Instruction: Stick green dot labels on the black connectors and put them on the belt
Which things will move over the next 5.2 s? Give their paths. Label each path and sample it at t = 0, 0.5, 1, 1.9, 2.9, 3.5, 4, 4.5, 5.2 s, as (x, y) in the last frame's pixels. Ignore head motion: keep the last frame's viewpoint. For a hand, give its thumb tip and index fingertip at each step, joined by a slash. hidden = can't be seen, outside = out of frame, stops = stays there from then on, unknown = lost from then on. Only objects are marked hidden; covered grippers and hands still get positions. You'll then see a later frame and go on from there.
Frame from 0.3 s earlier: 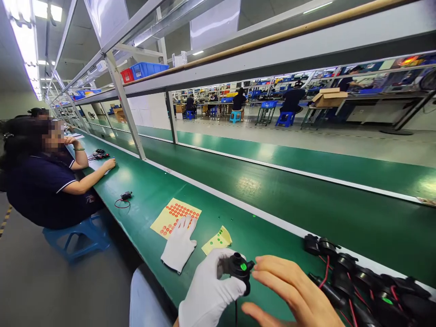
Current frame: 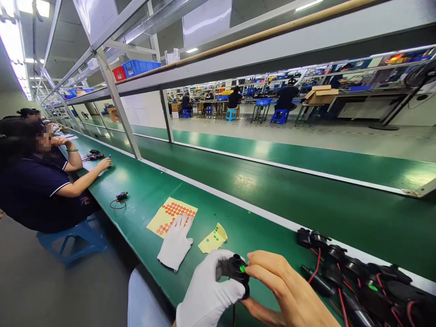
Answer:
black connector with wires: (236, 272) (242, 277) (239, 269) (241, 275) (241, 271) (232, 262) (245, 153) (228, 173) (228, 173)
left hand: (243, 286)/(236, 264) (245, 293)/(243, 271) (229, 258)/(250, 275) (243, 281)/(240, 260) (228, 259)/(259, 299) (241, 264)/(242, 282) (208, 253)/(213, 240) (187, 234)/(194, 215) (224, 273)/(227, 261)
right hand: (249, 288)/(242, 271) (254, 290)/(242, 281) (240, 278)/(245, 267) (246, 290)/(237, 259) (242, 251)/(233, 262) (244, 278)/(230, 259) (252, 165)/(249, 161) (241, 184)/(239, 178) (316, 241)/(315, 230)

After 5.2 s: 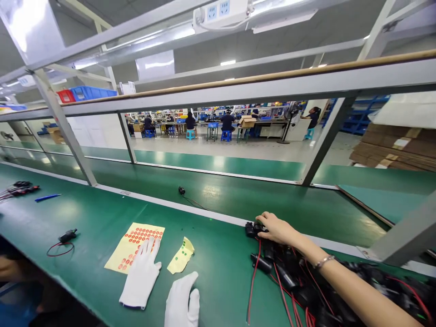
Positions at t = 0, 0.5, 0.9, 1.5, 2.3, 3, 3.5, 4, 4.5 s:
black connector with wires: (253, 230) (207, 255) (180, 292) (192, 310) (190, 295) (197, 294) (191, 296) (196, 300) (190, 286)
left hand: (193, 289)/(196, 275) (192, 265)/(206, 250) (190, 309)/(189, 266) (208, 313)/(214, 303) (182, 280)/(208, 291) (207, 303)/(195, 273) (196, 290)/(212, 303) (185, 288)/(222, 323) (197, 287)/(205, 284)
right hand: (259, 232)/(256, 224) (219, 253)/(207, 239) (195, 302)/(186, 265) (202, 311)/(192, 298) (202, 274)/(198, 282) (207, 299)/(195, 280) (206, 286)/(188, 273) (197, 262)/(193, 285) (207, 293)/(196, 272)

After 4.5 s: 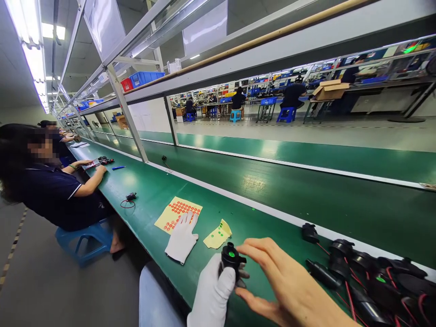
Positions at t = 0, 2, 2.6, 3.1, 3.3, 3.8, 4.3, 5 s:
black connector with wires: (230, 261) (195, 181) stops
black connector with wires: (323, 274) (316, 270) (238, 263) (243, 290) (242, 288) (232, 272) (233, 273) (241, 286)
left hand: (234, 264)/(242, 264) (228, 275)/(236, 274) (246, 268)/(247, 247) (255, 310)/(259, 280) (258, 311)/(255, 285) (252, 294)/(234, 269) (229, 283)/(246, 274) (256, 299)/(242, 284)
right hand: (245, 273)/(235, 251) (326, 273)/(322, 267) (265, 274)/(252, 262) (275, 308)/(267, 310) (262, 312)/(252, 287) (255, 296)/(236, 271) (250, 293)/(241, 263) (253, 298)/(244, 286)

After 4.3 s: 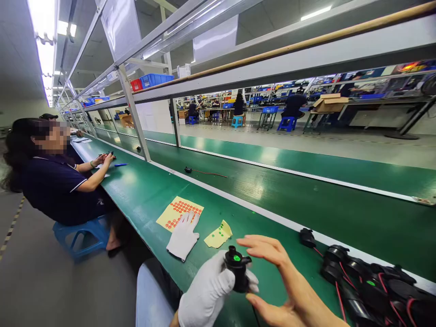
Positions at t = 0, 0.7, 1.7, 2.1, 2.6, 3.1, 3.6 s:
black connector with wires: (236, 268) (250, 275) (252, 272) (247, 264) (242, 260) (251, 264) (249, 263)
left hand: (236, 273)/(250, 268) (260, 289)/(244, 278) (234, 259)/(262, 294) (231, 254)/(256, 276) (255, 279)/(248, 266) (252, 282)/(244, 261) (250, 285)/(239, 260)
right hand: (253, 285)/(247, 256) (256, 290)/(249, 278) (254, 293)/(253, 276) (251, 269)/(248, 269) (254, 289)/(242, 256) (251, 282)/(241, 255) (254, 279)/(241, 258)

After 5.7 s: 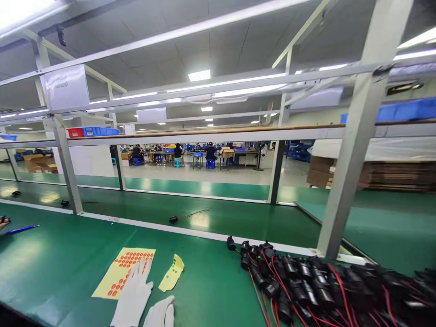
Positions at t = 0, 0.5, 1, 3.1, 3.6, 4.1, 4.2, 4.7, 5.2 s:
black connector with wires: hidden hidden (247, 254) hidden (184, 293) (183, 277) (185, 271) (188, 271) (190, 276)

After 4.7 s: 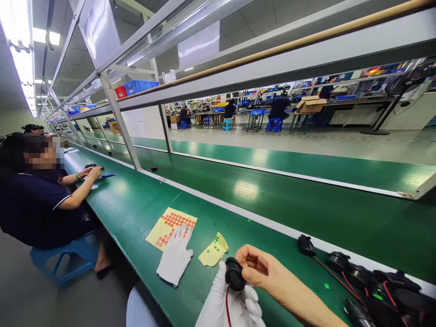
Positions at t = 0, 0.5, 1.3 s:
left hand: (228, 258)/(246, 286) (251, 297)/(248, 280) (247, 300)/(240, 273)
right hand: (239, 269)/(239, 269) (260, 301)/(242, 267) (243, 279)/(242, 271)

